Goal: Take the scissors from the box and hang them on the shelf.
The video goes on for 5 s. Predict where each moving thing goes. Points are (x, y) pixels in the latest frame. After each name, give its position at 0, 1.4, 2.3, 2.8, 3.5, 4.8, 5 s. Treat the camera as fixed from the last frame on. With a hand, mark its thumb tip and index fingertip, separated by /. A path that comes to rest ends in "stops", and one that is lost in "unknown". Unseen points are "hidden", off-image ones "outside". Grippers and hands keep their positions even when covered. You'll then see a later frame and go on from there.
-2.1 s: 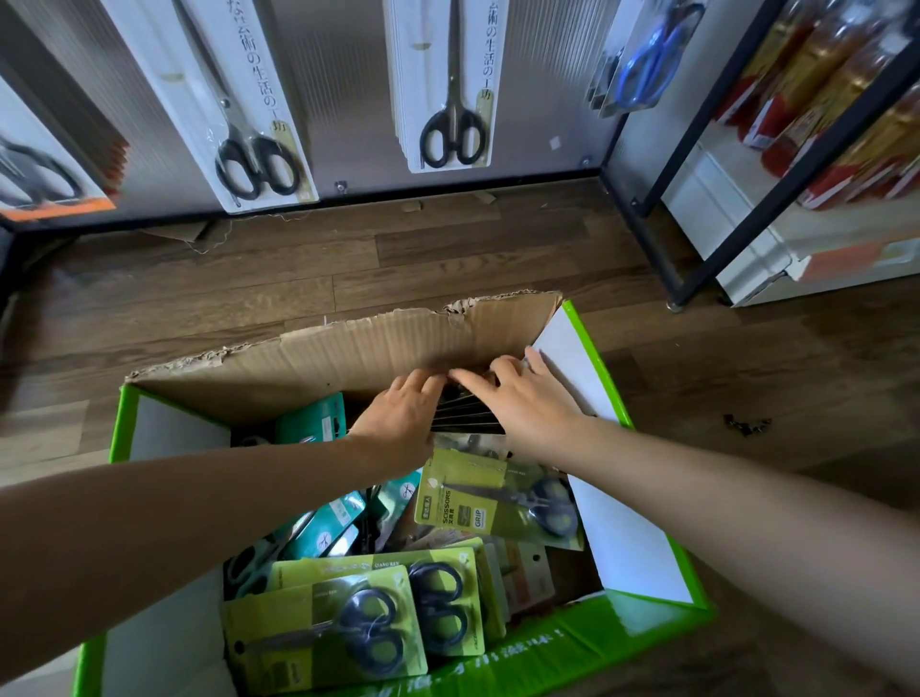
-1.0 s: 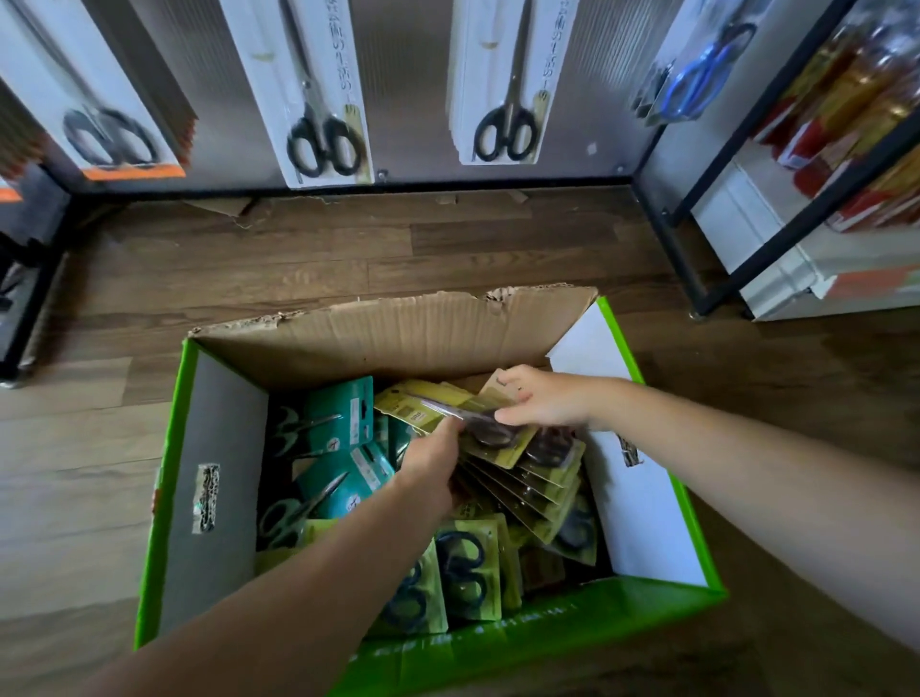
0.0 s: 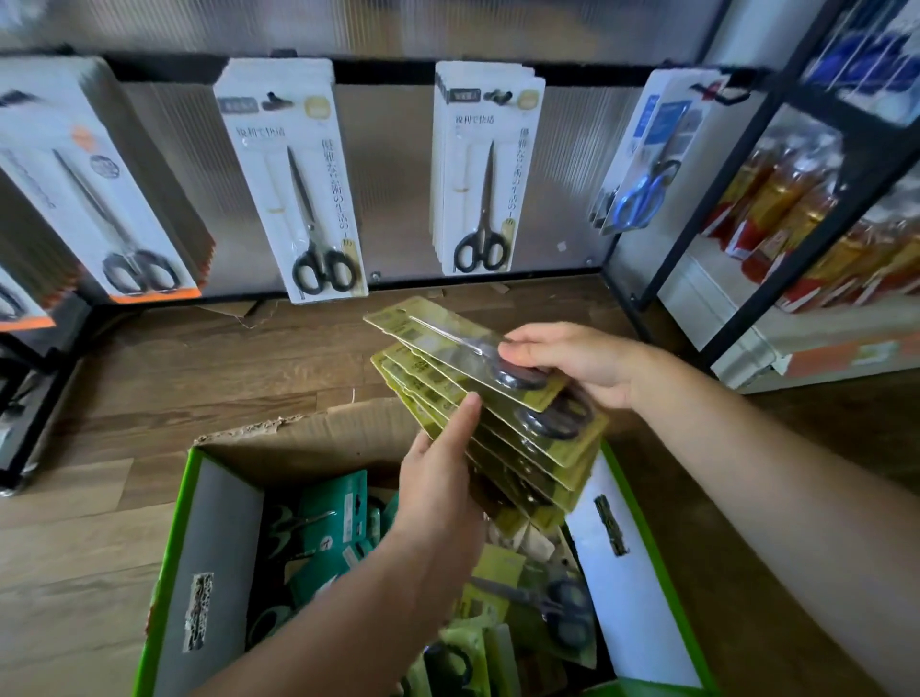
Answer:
first stack of yellow-green scissor packs: (492, 410) (490, 79) outside outside outside outside outside
left hand: (485, 400)/(491, 400) outside outside outside outside outside outside
right hand: (495, 354)/(488, 358) outside outside outside outside outside outside

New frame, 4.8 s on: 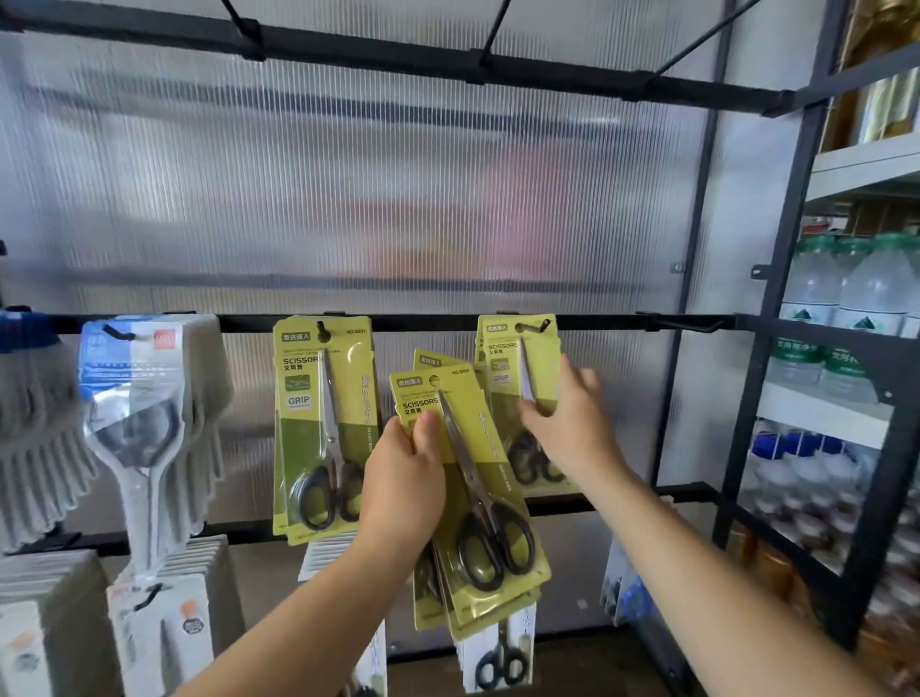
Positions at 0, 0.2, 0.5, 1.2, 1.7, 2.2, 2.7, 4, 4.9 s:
first stack of yellow-green scissor packs: (471, 496) (473, 493) (478, 491) (465, 499) (464, 478) (459, 477) (490, 468) (457, 459) (466, 419)
yellow-green scissor pack: (523, 402) (517, 391) (500, 384) (500, 384) (500, 384) hidden hidden hidden hidden
yellow-green scissor pack: hidden hidden hidden (515, 449) (549, 420) (516, 395) (513, 380) hidden hidden
yellow-green scissor pack: hidden hidden hidden hidden hidden hidden (490, 468) (517, 394) hidden
left hand: (424, 404)/(426, 418) (424, 400)/(429, 423) (424, 403)/(429, 418) (446, 416)/(434, 446) (434, 404)/(421, 439) (428, 402)/(421, 435) (453, 397)/(448, 432) (435, 397)/(433, 427) (441, 379)/(445, 410)
right hand: (521, 397)/(559, 350) (510, 395)/(556, 343) (522, 394)/(536, 374) (489, 437)/(517, 399) (535, 410)/(583, 346) (497, 407)/(545, 339) (443, 466)/(485, 388) (499, 378)/(559, 337) (544, 387)/(583, 330)

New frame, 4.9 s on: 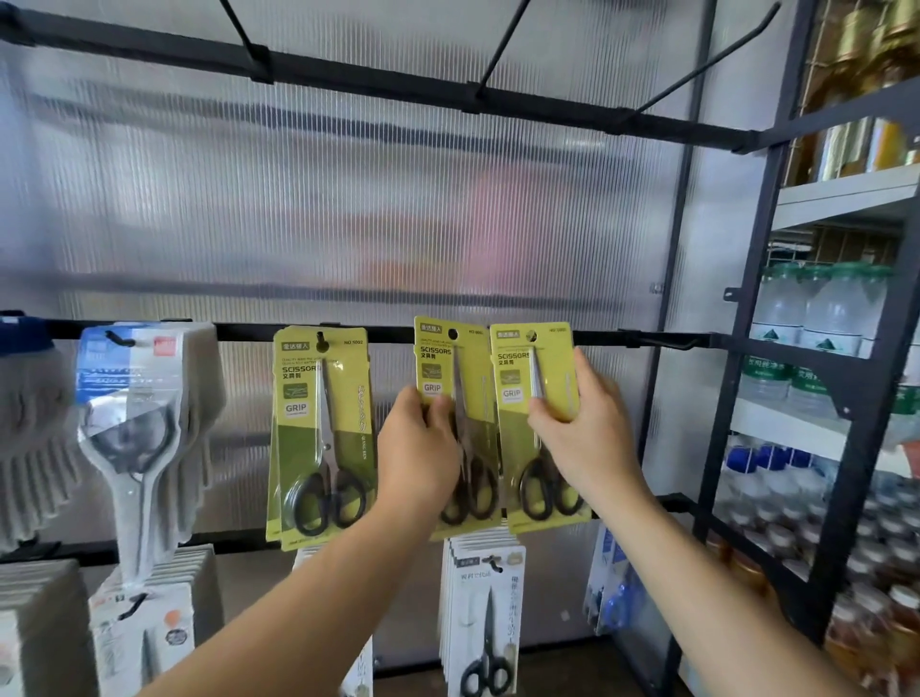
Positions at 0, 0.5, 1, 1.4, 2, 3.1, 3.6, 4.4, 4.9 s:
first stack of yellow-green scissor packs: (459, 428) (456, 427) (479, 428) (534, 425) (499, 399) hidden hidden hidden hidden
yellow-green scissor pack: (540, 424) (517, 421) (524, 396) (524, 396) hidden hidden hidden hidden hidden
left hand: (435, 389)/(438, 419) (431, 389)/(433, 419) (461, 389)/(462, 422) (515, 391)/(520, 408) (505, 432)/(484, 375) outside outside outside outside
right hand: (532, 398)/(569, 345) (518, 396)/(566, 348) (545, 394)/(564, 352) (545, 386)/(577, 342) (489, 416)/(539, 346) outside outside outside outside

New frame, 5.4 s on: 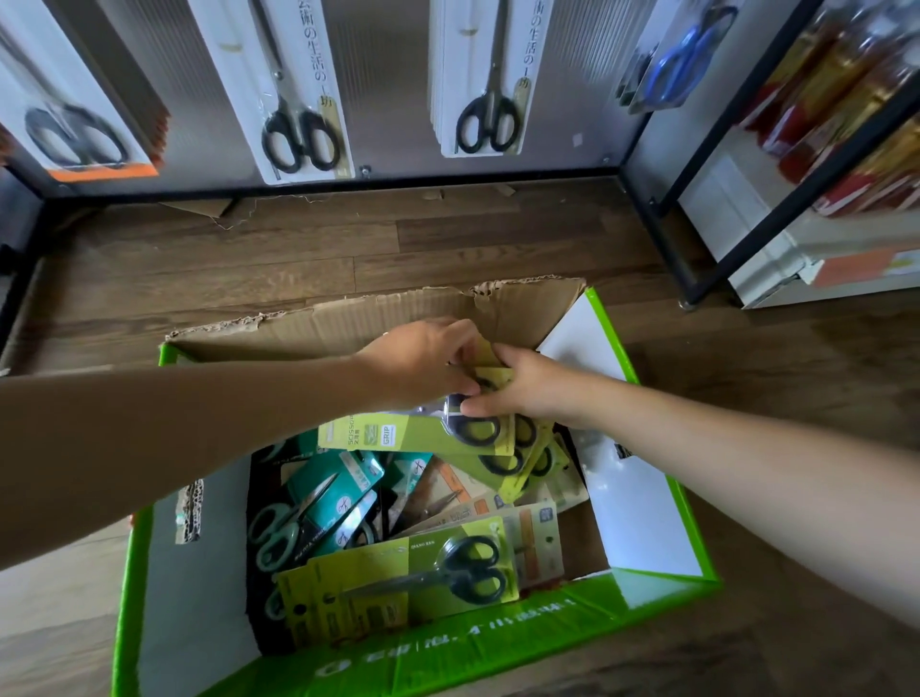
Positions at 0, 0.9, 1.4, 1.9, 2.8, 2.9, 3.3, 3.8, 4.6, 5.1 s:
second stack of yellow-green scissor packs: (453, 431) (485, 296) (467, 200) outside hidden hidden hidden hidden hidden hidden
left hand: (478, 380)/(470, 357) (512, 331)/(506, 322) (469, 178)/(474, 183) outside unknown
right hand: (458, 412)/(458, 370) (508, 282)/(502, 263) (493, 141)/(512, 82) outside unknown

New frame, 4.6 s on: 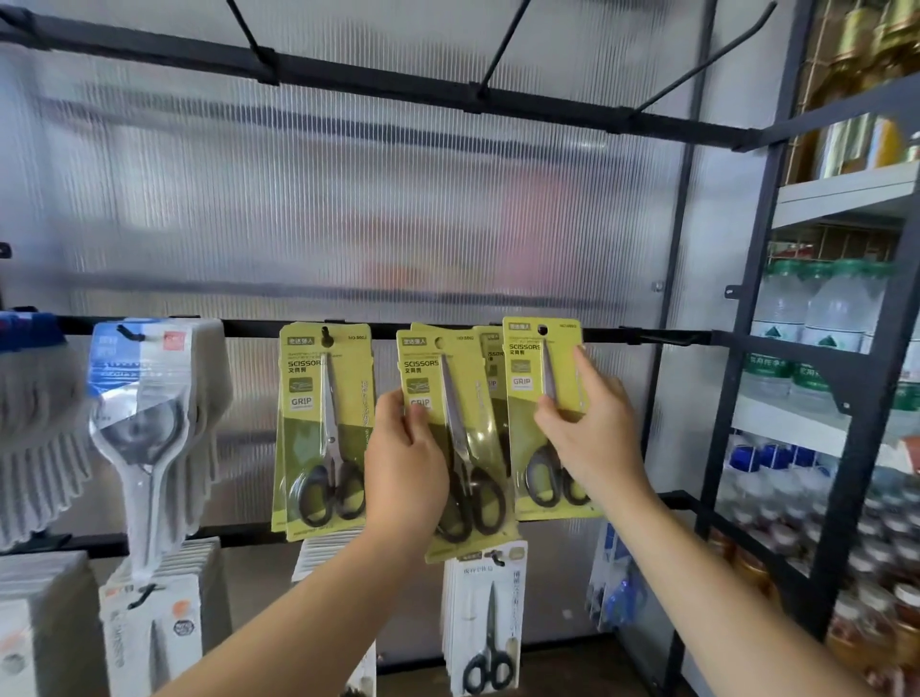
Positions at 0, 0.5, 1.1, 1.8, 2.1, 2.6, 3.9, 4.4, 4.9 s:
second stack of yellow-green scissor packs: (457, 443) (458, 439) (490, 437) (458, 422) (465, 417) (539, 423) hidden hidden hidden
yellow-green scissor pack: (549, 417) (512, 406) (541, 391) hidden hidden hidden hidden hidden hidden
yellow-green scissor pack: hidden hidden hidden (539, 420) (523, 412) (488, 377) hidden hidden hidden
left hand: (414, 399)/(411, 383) (415, 393)/(414, 378) (452, 390)/(453, 381) (429, 390)/(423, 382) (440, 386)/(441, 379) (515, 392)/(520, 387) outside outside outside
right hand: (542, 396)/(577, 340) (494, 402)/(537, 344) (519, 380)/(531, 345) (533, 385)/(572, 334) (501, 390)/(544, 333) (549, 383)/(566, 338) outside outside outside

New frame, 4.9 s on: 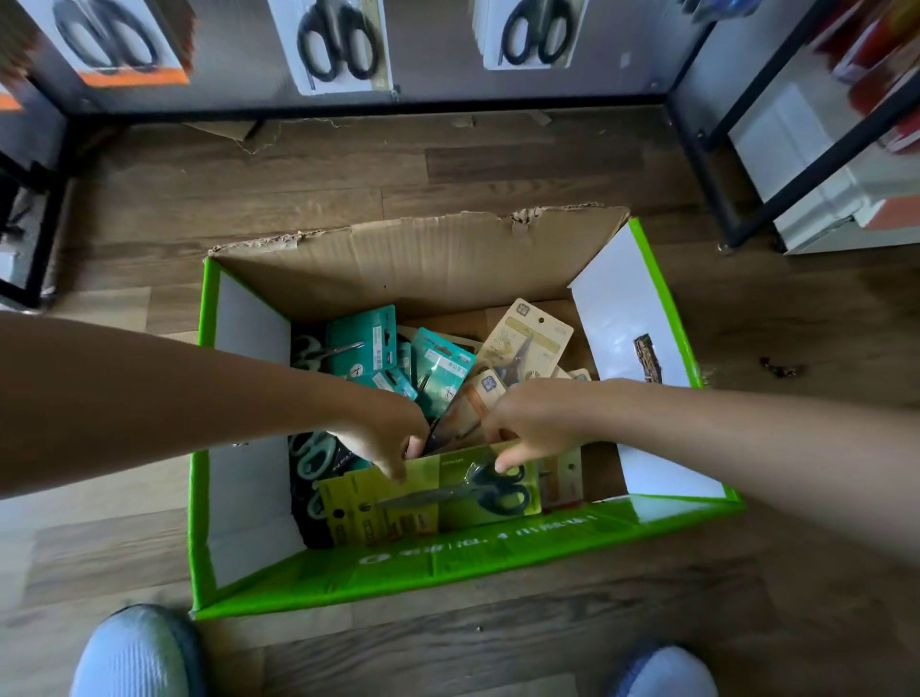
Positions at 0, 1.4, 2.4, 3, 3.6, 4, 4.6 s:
third stack of yellow-green scissor packs: (431, 497) (429, 478) (412, 311) (398, 357) (442, 370) (472, 378) (474, 365)
yellow-green scissor pack: hidden hidden (496, 355) (475, 397) hidden hidden hidden
left hand: (408, 478)/(409, 463) (409, 499)/(428, 466) (378, 309)/(396, 306) (371, 343)/(381, 324) (413, 367)/(419, 340) (454, 371)/(459, 357) (476, 339)/(486, 316)
right hand: (492, 468)/(501, 447) (500, 461)/(491, 443) (541, 360)/(517, 327) (517, 357)/(505, 333) (506, 296)/(495, 314) (536, 287)/(518, 293) (496, 374)/(500, 321)

